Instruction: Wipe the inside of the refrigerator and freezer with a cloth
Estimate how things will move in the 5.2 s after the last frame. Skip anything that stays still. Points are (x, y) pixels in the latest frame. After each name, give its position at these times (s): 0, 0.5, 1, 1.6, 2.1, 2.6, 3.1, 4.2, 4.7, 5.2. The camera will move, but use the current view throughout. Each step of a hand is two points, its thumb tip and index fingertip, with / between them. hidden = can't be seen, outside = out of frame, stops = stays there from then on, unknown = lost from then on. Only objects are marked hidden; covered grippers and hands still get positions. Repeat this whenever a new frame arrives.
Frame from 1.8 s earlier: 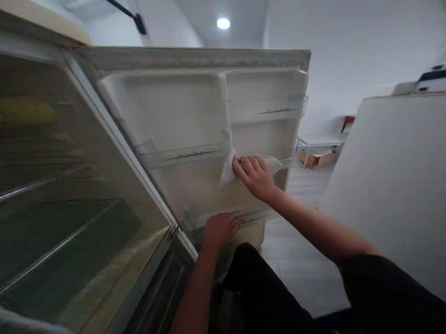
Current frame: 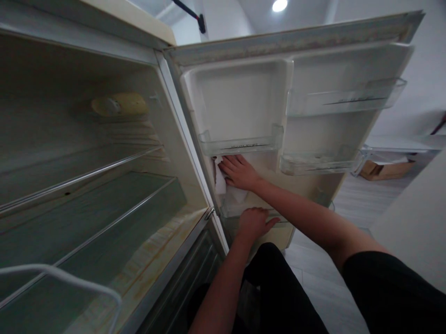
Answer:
white cleaning cloth: (225, 183) (245, 179) (223, 178) (274, 192) (297, 191) (241, 195) (228, 195) (290, 197) (231, 204) (279, 206)
right hand: (225, 178)/(217, 165) (247, 175)/(247, 159) (230, 193)/(220, 175) (282, 194)/(274, 184) (312, 188)/(300, 182) (255, 193)/(241, 187) (240, 199)/(225, 190) (300, 189)/(282, 188) (244, 200)/(232, 199) (290, 207)/(276, 208)

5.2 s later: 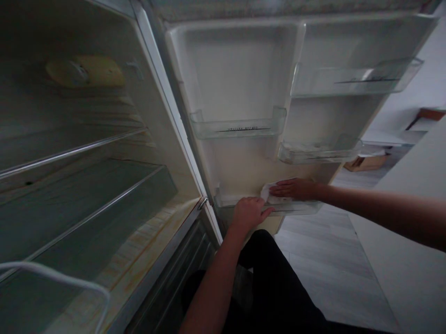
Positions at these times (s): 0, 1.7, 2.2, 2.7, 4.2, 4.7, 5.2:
white cleaning cloth: (273, 196) (264, 194) (232, 196) (287, 193) (231, 215) (245, 212) (259, 209)
right hand: (284, 196)/(270, 198) (268, 199)/(263, 202) (240, 207)/(232, 211) (297, 194)/(290, 193) (233, 215)/(232, 203) unknown

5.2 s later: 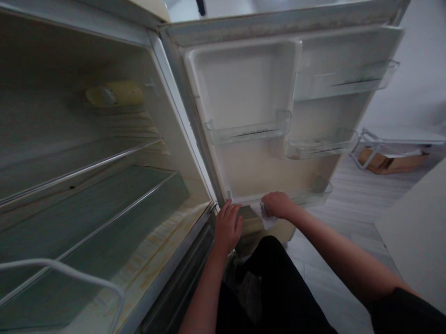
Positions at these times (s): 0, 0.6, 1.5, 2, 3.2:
white cleaning cloth: (268, 214) (309, 199) (250, 210) (306, 191) (322, 198)
right hand: (270, 212)/(267, 205) (315, 200)/(310, 195) (253, 214)/(258, 204) (317, 196)/(311, 182) (307, 190)/(292, 190)

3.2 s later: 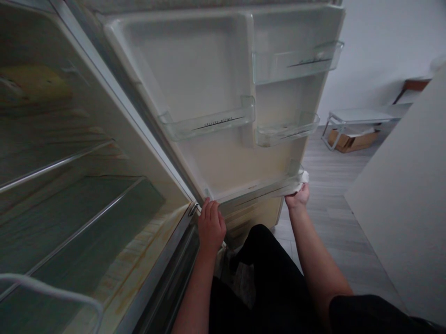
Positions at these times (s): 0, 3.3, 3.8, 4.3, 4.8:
white cleaning cloth: (298, 183) (205, 282) (200, 274) (233, 313) outside
white refrigerator door with clear shelves: (241, 108) outside outside outside outside
right hand: (284, 177)/(271, 178) (187, 265)/(192, 279) (176, 253)/(185, 275) (215, 277)/(212, 287) (226, 301)/(209, 303)

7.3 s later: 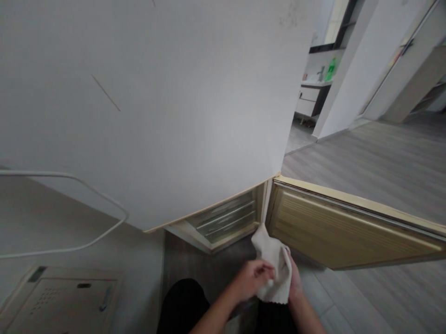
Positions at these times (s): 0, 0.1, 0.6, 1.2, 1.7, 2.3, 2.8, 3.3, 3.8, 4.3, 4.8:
white cleaning cloth: (273, 265) (276, 262) (271, 260) (272, 262) (277, 255) (221, 228) (218, 227) (240, 212) (213, 226) (242, 217) (227, 224)
shallow white freezer drawer: (220, 210) (220, 210) (224, 209) (229, 223) (228, 234) (233, 231) (234, 230) (230, 230) stops
left hand: (283, 291)/(283, 276) (261, 252)/(262, 250) (218, 206)/(221, 205) (232, 245)/(233, 246) (226, 260)/(230, 256) (212, 256)/(210, 251) stops
right hand: (280, 249)/(266, 255) (283, 246)/(270, 249) (277, 240)/(267, 250) (278, 240)/(268, 250) (287, 232)/(276, 234) (206, 237)/(206, 224) (204, 236)/(202, 217) (233, 218)/(239, 198) (204, 249)/(202, 224) (239, 230)/(237, 205) (225, 245)/(224, 213)

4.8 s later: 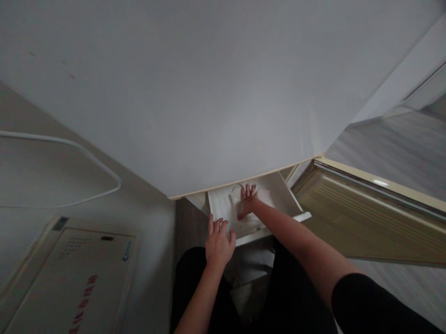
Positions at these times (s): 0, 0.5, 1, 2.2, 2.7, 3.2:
white cleaning cloth: (243, 201) (237, 203) (243, 205) (233, 206) (254, 191) (222, 208)
left hand: (230, 230)/(230, 223) (230, 230)/(230, 223) (230, 230)/(230, 226) (232, 230)/(231, 226) (232, 230)/(231, 225) (237, 230)/(234, 235)
right hand: (240, 221)/(240, 189) (230, 224)/(221, 197) (248, 220)/(238, 192) (230, 225)/(220, 201) (247, 190)/(260, 176) (225, 222)/(220, 208)

